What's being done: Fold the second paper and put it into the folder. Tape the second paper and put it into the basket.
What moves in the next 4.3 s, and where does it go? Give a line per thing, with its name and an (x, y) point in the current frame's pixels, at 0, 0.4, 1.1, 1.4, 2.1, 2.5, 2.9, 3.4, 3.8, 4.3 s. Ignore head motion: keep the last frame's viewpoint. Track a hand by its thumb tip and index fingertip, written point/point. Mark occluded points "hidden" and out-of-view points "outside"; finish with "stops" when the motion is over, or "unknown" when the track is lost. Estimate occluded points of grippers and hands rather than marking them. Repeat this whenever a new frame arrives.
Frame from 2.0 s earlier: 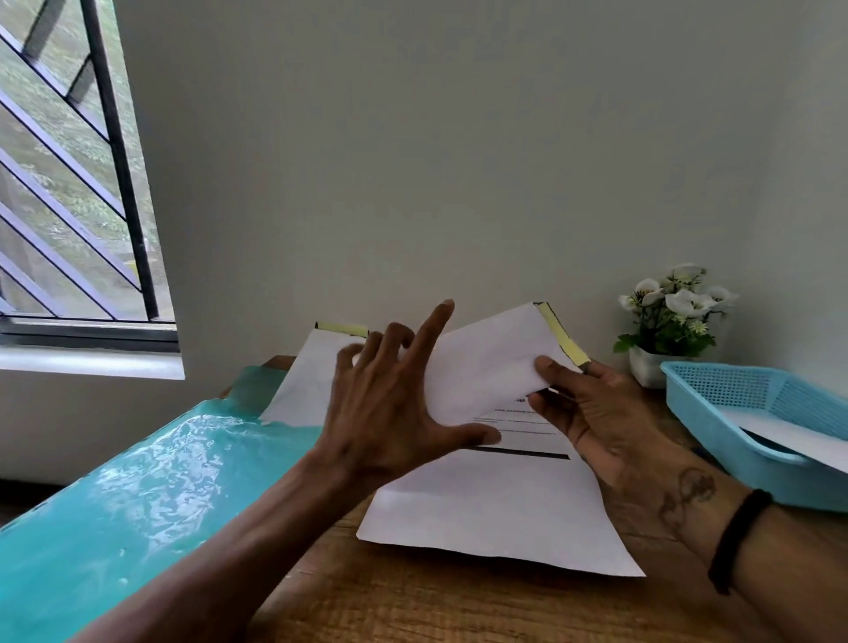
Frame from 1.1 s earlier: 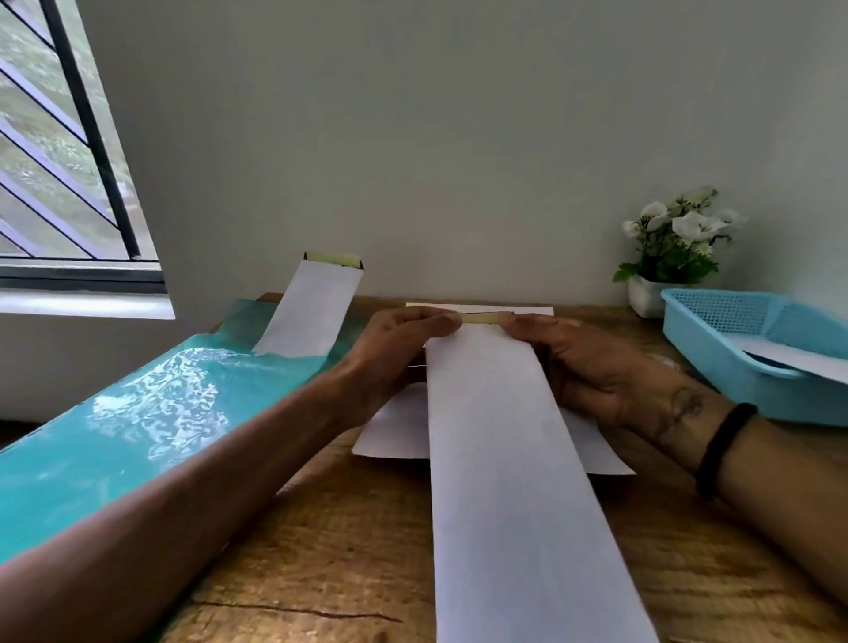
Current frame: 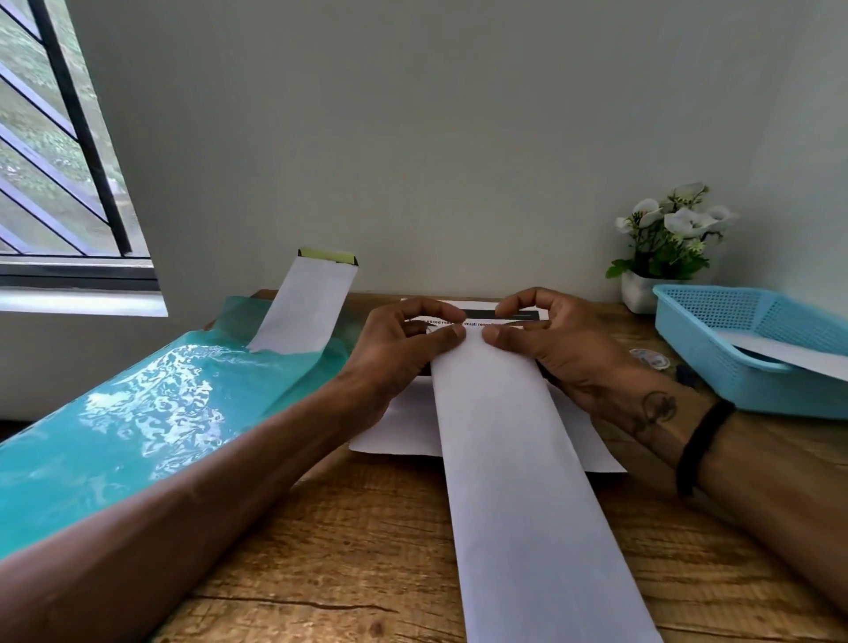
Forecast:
white envelope with yellow flap: (514, 457) (499, 443) (442, 428) (445, 403) (492, 389) (499, 389) stops
small roll of tape: (649, 361) (649, 361) (649, 361) (649, 361) (649, 361) (647, 370) (589, 331) (507, 303) (498, 301) (495, 310)
left hand: (462, 328)/(462, 317) (442, 317)/(449, 313) (423, 310)/(433, 322) (398, 303)/(402, 306) (495, 382)/(495, 350) (490, 358)/(490, 337) (485, 338)/(481, 316) (498, 330)/(504, 314) (491, 331)/(497, 316) (494, 338)/(498, 322)
right hand: (482, 331)/(497, 311) (500, 319)/(516, 308) (481, 316)/(492, 292) (481, 346)/(472, 328) (515, 347)/(530, 329) (650, 378)/(623, 328) (586, 354)/(580, 315) (498, 346)/(515, 284) (511, 318)/(504, 290) (508, 328)/(508, 313)

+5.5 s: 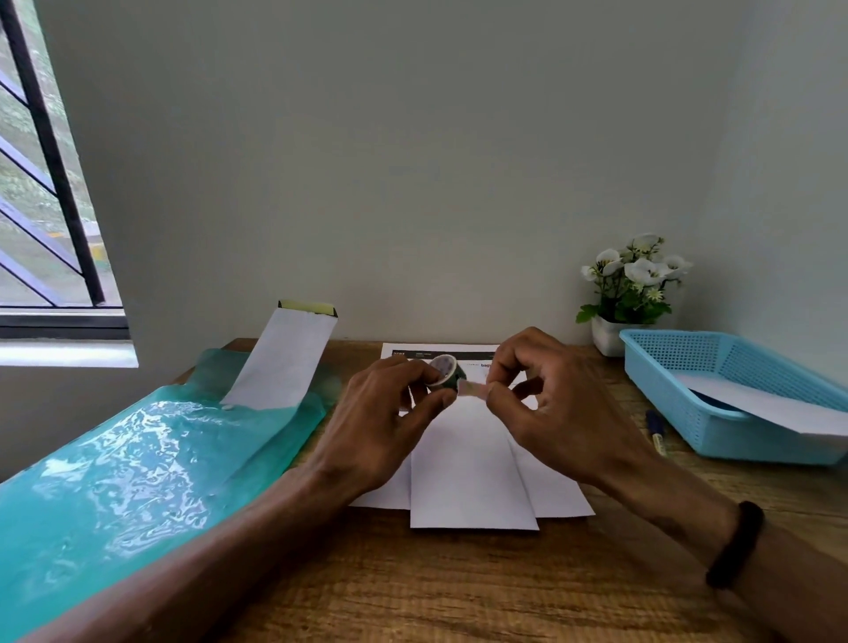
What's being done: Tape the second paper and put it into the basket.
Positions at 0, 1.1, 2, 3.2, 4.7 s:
white envelope with yellow flap: (466, 448) (466, 448) (466, 448) (525, 326) (486, 313)
small roll of tape: (445, 373) (619, 403) hidden hidden hidden
small pinkish piece of tape: (473, 390) (604, 287) (495, 362) (547, 310) (517, 387)
left hand: (452, 390)/(445, 382) (620, 410)/(604, 398) (430, 361)/(406, 366) (516, 346)/(510, 313) (505, 376)/(493, 360)
right hand: (482, 382)/(494, 384) (610, 287)/(616, 293) (515, 339)/(503, 374) (527, 350)/(559, 316) (514, 381)/(527, 382)

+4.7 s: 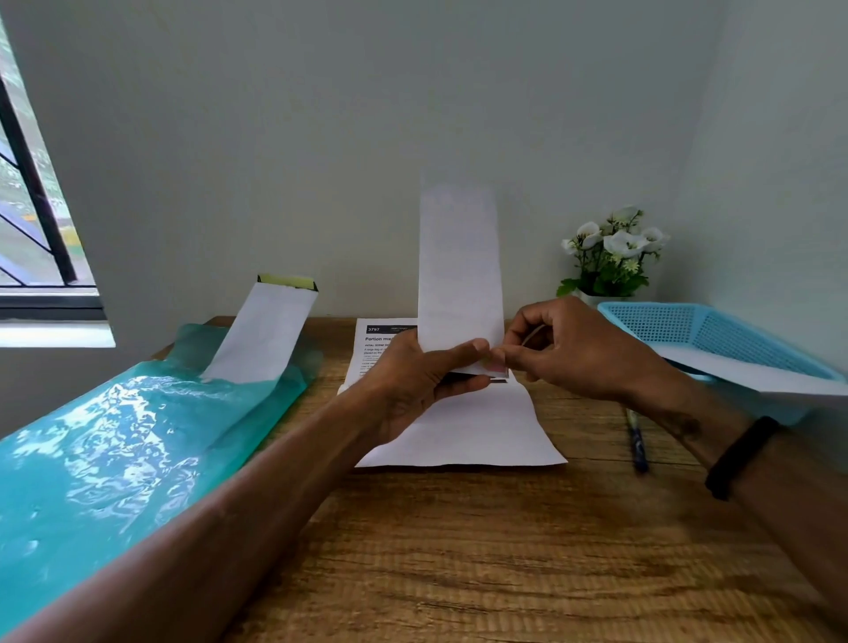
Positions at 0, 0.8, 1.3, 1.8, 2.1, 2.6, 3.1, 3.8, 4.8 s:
white envelope with yellow flap: (461, 281) (464, 281) (466, 283) (465, 279) (467, 282) (468, 281) (458, 269) (450, 260) (425, 303)
left hand: (481, 345)/(471, 331) (486, 359)/(478, 336) (493, 362)/(483, 334) (488, 365)/(479, 337) (489, 369)/(482, 343) (489, 367)/(480, 337) (481, 364)/(467, 335) (474, 343)/(457, 322) (422, 298)/(413, 289)
right hand: (491, 350)/(504, 352) (493, 353)/(504, 354) (497, 356)/(503, 357) (500, 358)/(505, 360) (499, 360)/(503, 361) (498, 357)/(503, 360) (490, 358)/(502, 348) (495, 339)/(502, 319) (504, 371)/(500, 335)

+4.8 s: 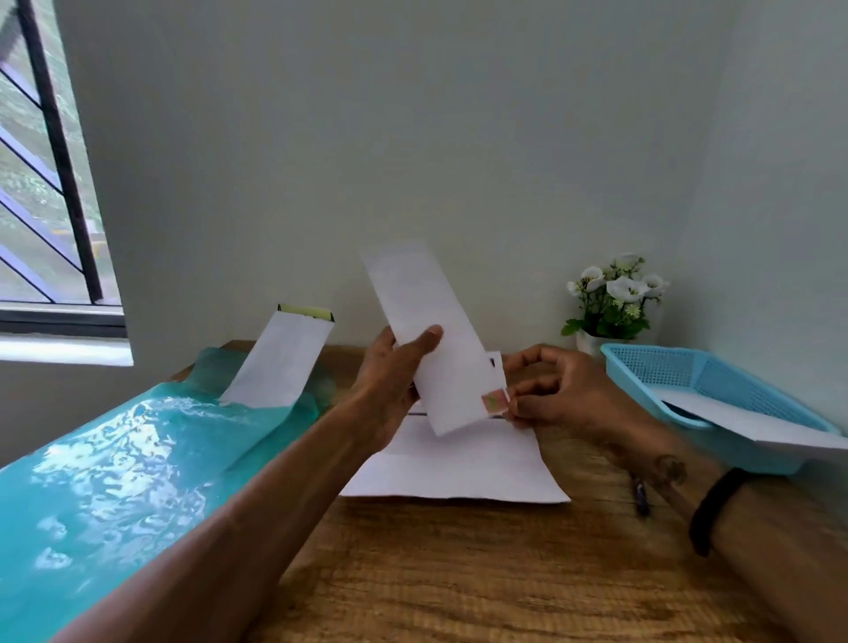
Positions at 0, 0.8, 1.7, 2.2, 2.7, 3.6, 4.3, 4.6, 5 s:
white envelope with yellow flap: (437, 338) (505, 305) (721, 242) (776, 413) (755, 401) (711, 361) (731, 408) (733, 407) (738, 408)
small pinkish piece of tape: (494, 402) (500, 421) (663, 168) hidden hidden hidden hidden hidden hidden
left hand: (434, 334)/(426, 324) (508, 293)/(503, 276) outside/(823, 349) (802, 462)/(795, 450) (764, 421)/(754, 411) (759, 333)/(764, 328) (796, 446)/(768, 422) (788, 437)/(774, 423) (779, 451)/(752, 414)
right hand: (510, 407)/(507, 372) (548, 183)/(532, 145) outside outside outside outside outside/(828, 424) outside/(835, 421) (803, 465)/(820, 427)

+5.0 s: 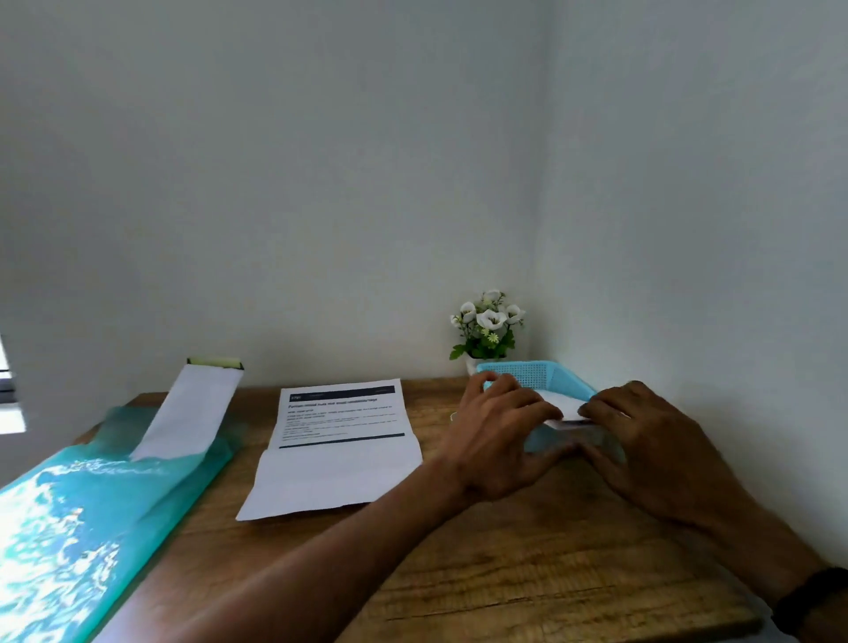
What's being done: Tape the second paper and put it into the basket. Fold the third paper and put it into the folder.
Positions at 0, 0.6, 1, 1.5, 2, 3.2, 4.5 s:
white envelope with yellow flap: (563, 407) (504, 407) stops
white envelope with yellow flap: (187, 418) (187, 418) (145, 442) (145, 446) (147, 406) (149, 467) (149, 467)
printed sheet of paper: (338, 444) (338, 444) (338, 444) (338, 444) (338, 444) (338, 444) (357, 482)
turquoise plastic folder: (86, 524) (86, 524) outside outside (29, 535) outside outside
left hand: (557, 438)/(548, 414) (208, 376)/(209, 370) (136, 404)/(144, 396) (138, 405)/(148, 399) (133, 380)/(148, 390) (242, 370)/(248, 387) (275, 431)/(283, 411)
right hand: (577, 445)/(586, 417) (309, 408)/(324, 401) (220, 401)/(237, 396) (214, 401)/(224, 395) (210, 362)/(212, 352) (280, 383)/(288, 383) (403, 406)/(409, 385)

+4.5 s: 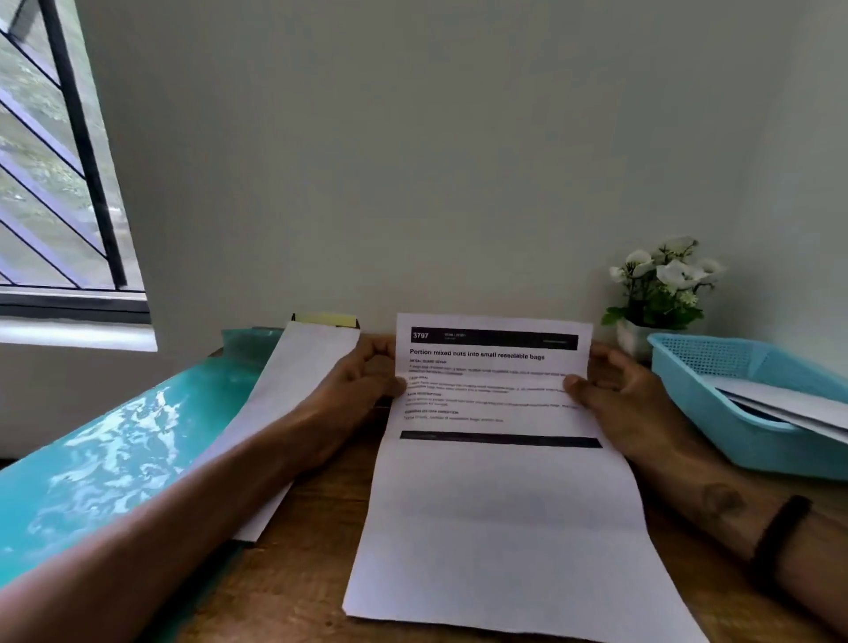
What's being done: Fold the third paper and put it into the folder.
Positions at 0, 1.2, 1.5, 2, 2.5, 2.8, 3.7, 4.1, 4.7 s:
white envelope with yellow flap: (285, 391) (285, 391) (285, 391) (285, 391) (285, 391) (285, 391) (285, 391) (287, 430) (275, 352)
printed sheet of paper: (501, 464) (497, 434) (486, 427) (466, 406) (479, 399) (469, 386) (493, 403) (488, 398) (516, 341)
left hand: (399, 384)/(408, 361) (387, 333)/(417, 355) (391, 316)/(408, 350) (404, 365)/(387, 330) (382, 308)/(414, 344) (396, 328)/(393, 335) (410, 330)/(405, 330) (316, 345)/(266, 326) (336, 282)/(347, 280)
right hand: (564, 375)/(572, 348) (556, 386)/(563, 354) (555, 389)/(555, 371) (561, 364)/(559, 344) (550, 381)/(567, 347) (544, 419)/(523, 395) (525, 413)/(515, 390) (523, 415)/(522, 393) (563, 368)/(551, 351)

